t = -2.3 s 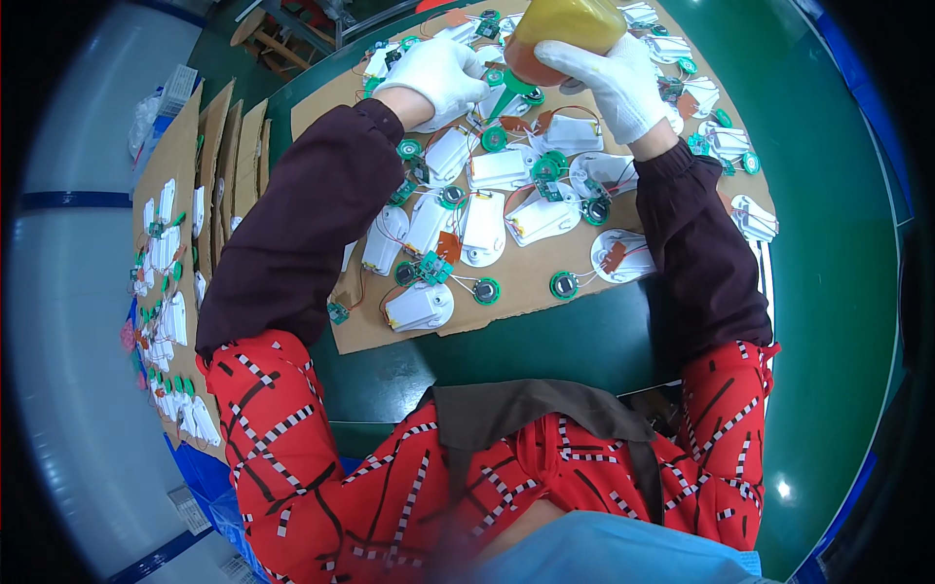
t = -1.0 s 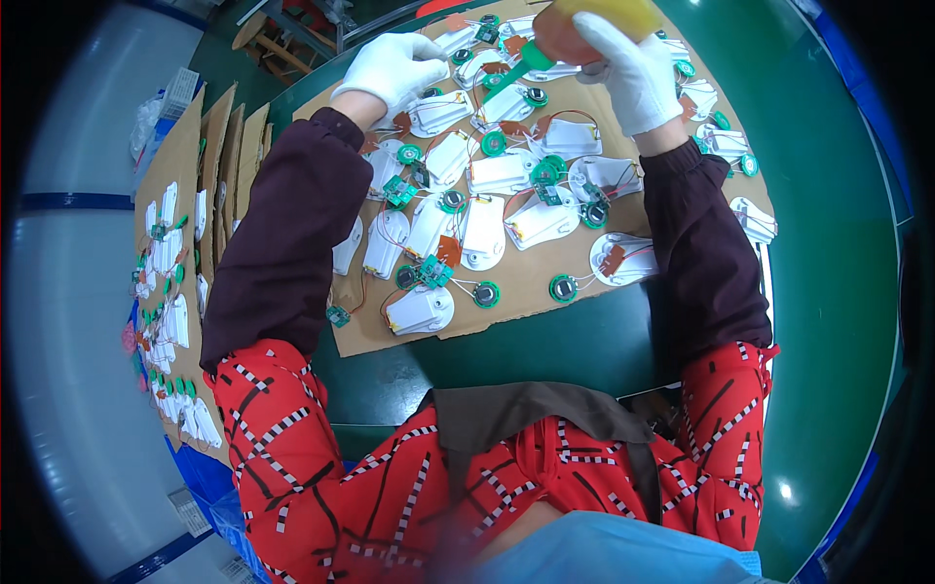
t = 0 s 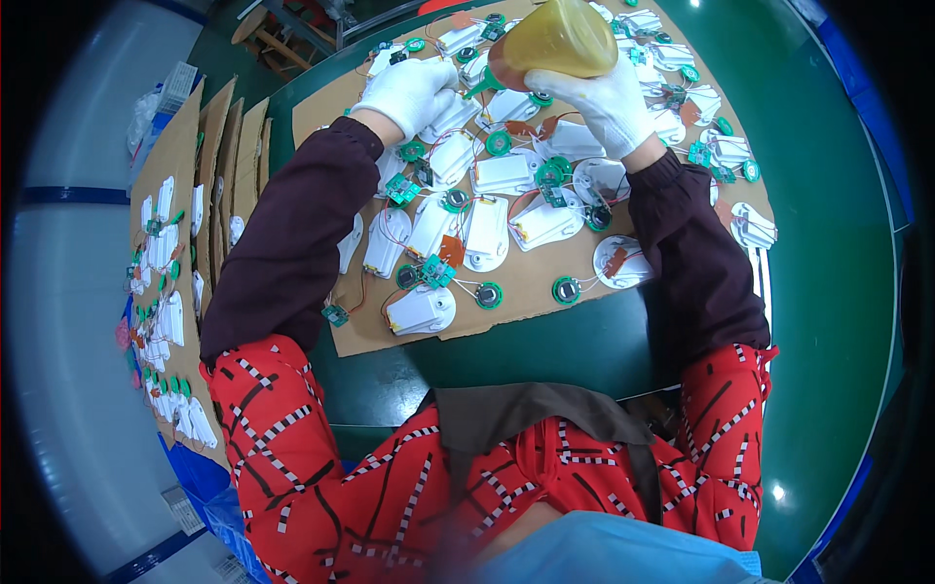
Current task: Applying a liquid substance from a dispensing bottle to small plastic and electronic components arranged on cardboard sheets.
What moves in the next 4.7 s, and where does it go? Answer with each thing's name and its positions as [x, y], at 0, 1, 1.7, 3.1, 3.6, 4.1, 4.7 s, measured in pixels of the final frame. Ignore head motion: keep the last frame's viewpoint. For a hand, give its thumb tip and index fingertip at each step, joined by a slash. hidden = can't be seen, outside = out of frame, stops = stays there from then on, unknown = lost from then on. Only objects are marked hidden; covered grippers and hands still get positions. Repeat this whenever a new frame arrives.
squeeze bottle of amber liquid with green nozzle: [552, 44] [552, 53] [689, 9] hidden hidden hidden outside
left hand: [448, 92]/[446, 88] [466, 106]/[454, 81] [445, 90]/[441, 86] [662, 248]/[639, 189] [615, 214]/[601, 183] [429, 35]/[428, 29] [462, 45]/[449, 40]
right hand: [534, 79]/[543, 44] [535, 94]/[546, 51] outside unknown

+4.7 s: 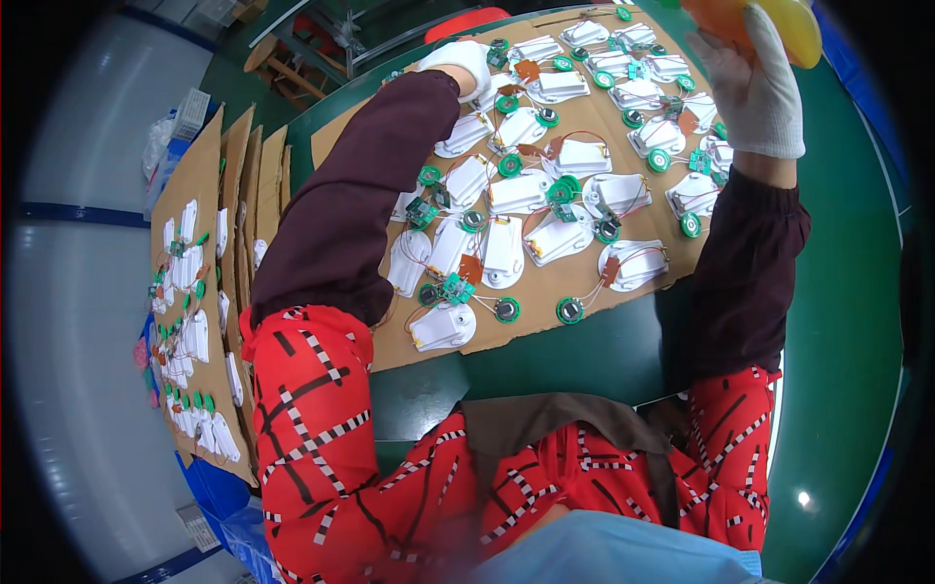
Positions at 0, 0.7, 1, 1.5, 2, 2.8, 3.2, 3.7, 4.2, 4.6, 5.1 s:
squeeze bottle of amber liquid with green nozzle: [752, 23] [581, 11] [548, 15] [530, 21] [523, 25] [548, 26] [543, 23] [544, 28] [556, 25] [542, 33] outside
left hand: [487, 79]/[473, 73] [486, 80]/[477, 74] [478, 77]/[475, 75] [471, 87]/[470, 82] stops
right hand: [757, 12]/outside [568, 14]/outside [532, 21]/outside [514, 33]/[519, 6] [510, 44]/[516, 21] [536, 42]/[541, 32] [531, 35]/[537, 28] [538, 32]/[539, 29] [547, 42]/[549, 32] [528, 45]/[535, 38] outside

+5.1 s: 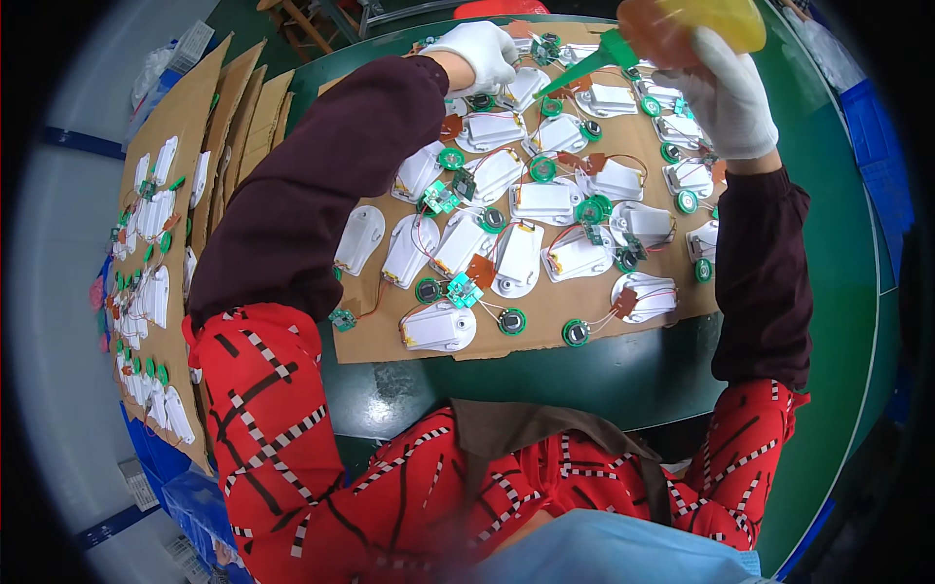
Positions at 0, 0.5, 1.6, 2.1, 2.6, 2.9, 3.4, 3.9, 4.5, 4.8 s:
squeeze bottle of amber liquid with green nozzle: [687, 26] [609, 41] [575, 38] [579, 45] [599, 46] [593, 54] [591, 54] [627, 53] [758, 47] hidden
right hand: [698, 34]/[664, 5] [592, 68]/[592, 41] [551, 75]/[562, 27] [556, 88]/[569, 39] [575, 83]/[584, 46] [569, 90]/[587, 44] [566, 95]/[582, 45] [609, 75]/[610, 47] [782, 55]/[751, 13] unknown

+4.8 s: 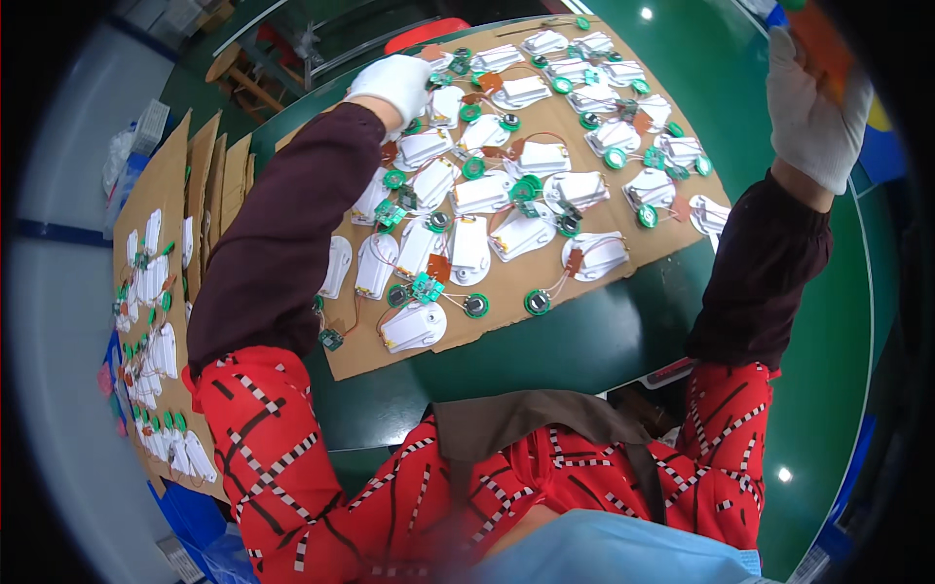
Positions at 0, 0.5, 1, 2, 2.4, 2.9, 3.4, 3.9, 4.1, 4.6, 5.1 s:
squeeze bottle of amber liquid with green nozzle: hidden [779, 131] [786, 68] outside outside outside [555, 6] [554, 8] [549, 10] [565, 13] [575, 17]
left hand: [421, 91]/[420, 78] [475, 85]/[471, 71] [488, 58]/[480, 53] [488, 51]/[484, 50] [499, 49]/[487, 32] [495, 44]/[488, 31] [498, 48]/[489, 42] [509, 62]/[492, 53] stops

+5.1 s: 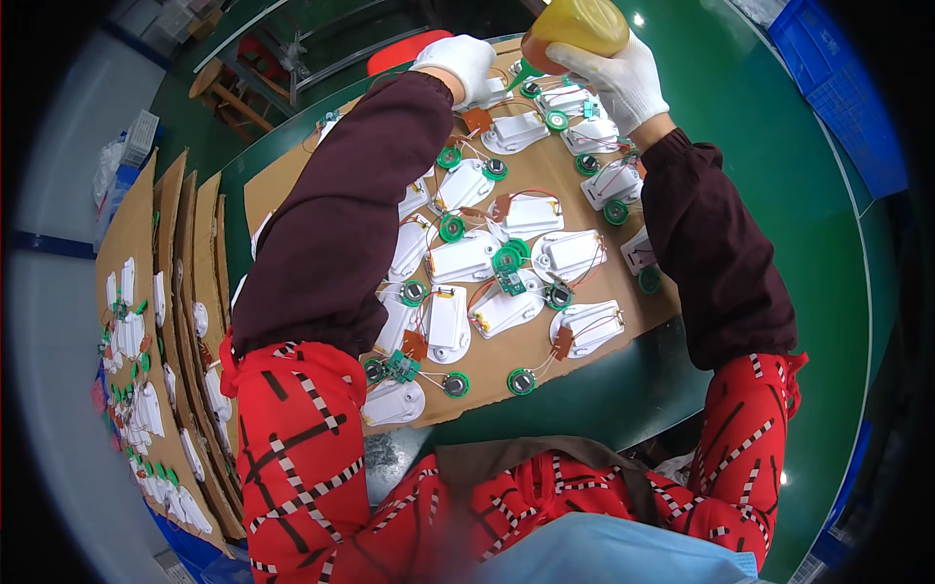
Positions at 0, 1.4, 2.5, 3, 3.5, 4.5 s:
squeeze bottle of amber liquid with green nozzle: [574, 32] [692, 30] hidden [587, 41] [554, 37] [564, 44]
left hand: [495, 88]/[475, 75] [475, 54]/[467, 50] [519, 66]/[500, 56] [493, 77]/[488, 64] [489, 65]/[483, 61] [484, 68]/[477, 59]
right hand: [555, 50]/[566, 29] [709, 5]/outside [666, 16]/outside [587, 26]/outside [553, 26]/outside [564, 35]/[578, 4]

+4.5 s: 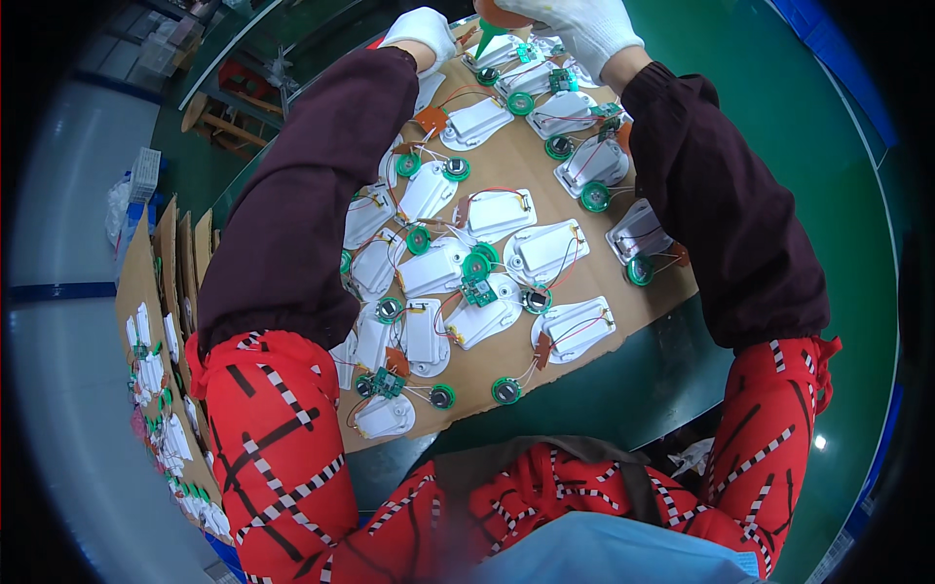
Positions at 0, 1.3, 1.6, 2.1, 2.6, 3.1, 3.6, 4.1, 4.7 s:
squeeze bottle of amber liquid with green nozzle: [505, 10] [515, 14] [513, 17] [607, 6] [810, 58] [760, 48] hidden hidden [592, 20]
left hand: [446, 50]/[439, 43] [457, 46]/[444, 40] [457, 47]/[444, 41] [428, 42]/[433, 26] [514, 60]/[512, 59] [515, 65]/[513, 61] [508, 66]/[499, 60] [502, 72]/[492, 65] [492, 85]/[486, 75]
right hand: [499, 0]/outside outside outside outside unknown

